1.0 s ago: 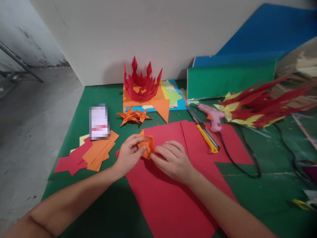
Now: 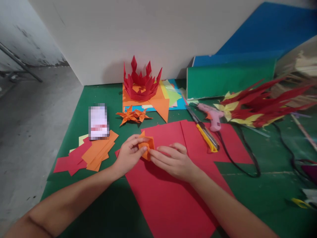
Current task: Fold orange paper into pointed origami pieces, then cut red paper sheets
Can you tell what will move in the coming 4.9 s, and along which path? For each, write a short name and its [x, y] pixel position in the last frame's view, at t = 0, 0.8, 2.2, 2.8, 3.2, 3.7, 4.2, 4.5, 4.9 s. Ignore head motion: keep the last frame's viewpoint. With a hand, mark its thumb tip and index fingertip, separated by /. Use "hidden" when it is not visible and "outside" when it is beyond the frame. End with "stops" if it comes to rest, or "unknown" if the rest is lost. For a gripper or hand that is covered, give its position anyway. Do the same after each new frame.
small folded orange paper piece: [146, 146] [147, 147] [146, 148] [149, 148] [149, 149] [152, 151] [151, 148] [149, 153] [149, 149]
left hand: [148, 146]/[149, 141] [148, 147]/[149, 141] [146, 146]/[147, 141] [147, 149]/[149, 145] [150, 150]/[143, 145] [148, 145]/[144, 145] [146, 142]/[143, 143] [151, 148]/[146, 147] [148, 145]/[141, 146]
right hand: [158, 156]/[153, 159] [156, 156]/[152, 160] [159, 152]/[152, 152] [152, 152]/[151, 157] [152, 151]/[160, 160] [159, 146]/[163, 158] [160, 143]/[160, 151] [156, 147]/[153, 148] [155, 150]/[156, 136]

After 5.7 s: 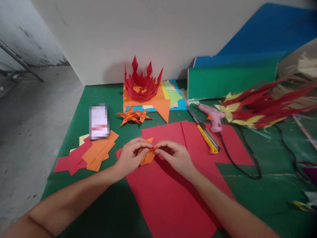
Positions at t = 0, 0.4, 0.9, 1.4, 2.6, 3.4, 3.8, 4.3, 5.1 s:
small folded orange paper piece: [148, 154] [146, 155] [146, 157] [147, 158] [151, 163] [152, 163] [152, 162] [149, 162] [148, 152]
left hand: [148, 148]/[153, 147] [148, 149]/[150, 147] [145, 149]/[149, 147] [143, 151]/[152, 147] [150, 151]/[153, 150] [151, 152]/[154, 150] [150, 151]/[155, 150] [149, 148]/[150, 145] [147, 145]/[143, 147]
right hand: [155, 150]/[155, 148] [156, 149]/[156, 147] [149, 156]/[154, 150] [150, 158]/[154, 151] [159, 149]/[155, 151] [160, 149]/[156, 151] [161, 147]/[161, 151] [152, 155]/[154, 160] [149, 163]/[150, 152]

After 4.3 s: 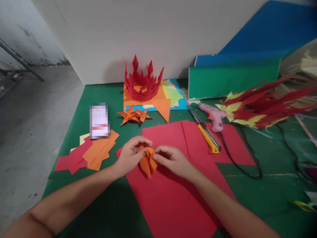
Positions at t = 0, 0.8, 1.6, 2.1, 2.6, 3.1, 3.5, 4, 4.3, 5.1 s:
small folded orange paper piece: [149, 161] [148, 152] [150, 152] [150, 152] [150, 152] [148, 151] [148, 152] [148, 151] stops
left hand: [150, 148]/[150, 144] [148, 145]/[144, 146] [141, 154]/[148, 158] [136, 163]/[145, 157] [137, 160]/[145, 156] [149, 164]/[147, 157] [147, 158]/[145, 158] [149, 161]/[144, 156] [146, 157]/[143, 159] [145, 156]/[147, 158]
right hand: [152, 155]/[155, 159] [149, 162]/[150, 152] [166, 150]/[158, 156] [170, 150]/[159, 154] [170, 147]/[160, 153] [154, 160]/[150, 155] [154, 159]/[151, 157] [155, 158]/[154, 158] [156, 157]/[156, 159] [158, 154]/[158, 158]

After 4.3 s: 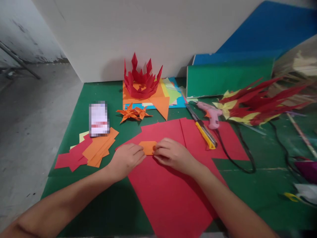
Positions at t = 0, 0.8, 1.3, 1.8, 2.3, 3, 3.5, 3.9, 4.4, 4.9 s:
left hand: [145, 154]/[142, 156] [144, 153]/[146, 155] [144, 149]/[142, 154] [142, 150]/[140, 153] [141, 150]/[139, 155] [141, 155]/[140, 158] [143, 154]/[139, 159] [143, 156]/[146, 153] [148, 161]/[144, 161] [145, 163]/[141, 165]
right hand: [155, 154]/[155, 156] [157, 151]/[157, 154] [158, 149]/[162, 154] [156, 149]/[161, 154] [156, 149]/[162, 154] [154, 149]/[161, 154] [152, 151]/[161, 154] [152, 151]/[162, 153] [151, 149]/[162, 153] [155, 150]/[161, 151]

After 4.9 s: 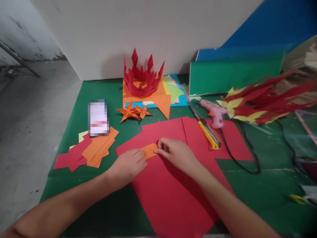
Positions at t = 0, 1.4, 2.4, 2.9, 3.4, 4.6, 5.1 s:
left hand: [146, 163]/[142, 165] [143, 155]/[149, 152] [141, 155]/[151, 153] [144, 156]/[150, 153] [144, 157]/[150, 153] [141, 156]/[150, 153] [140, 156]/[149, 153]
right hand: [156, 149]/[162, 151] [156, 147]/[153, 147] [156, 148]/[152, 147] [156, 151]/[153, 150] [156, 151]/[153, 149] [159, 150]/[152, 147] [165, 148]/[159, 151]

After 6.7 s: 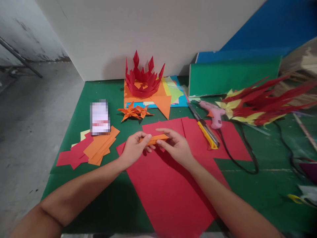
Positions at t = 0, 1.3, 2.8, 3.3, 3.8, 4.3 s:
left hand: [152, 134]/[150, 141] [156, 140]/[152, 144] stops
right hand: [158, 141]/[156, 131] [158, 142]/[155, 142] [159, 141]/[162, 142] [159, 142]/[157, 144] [157, 145]/[155, 146] [162, 143]/[160, 140]

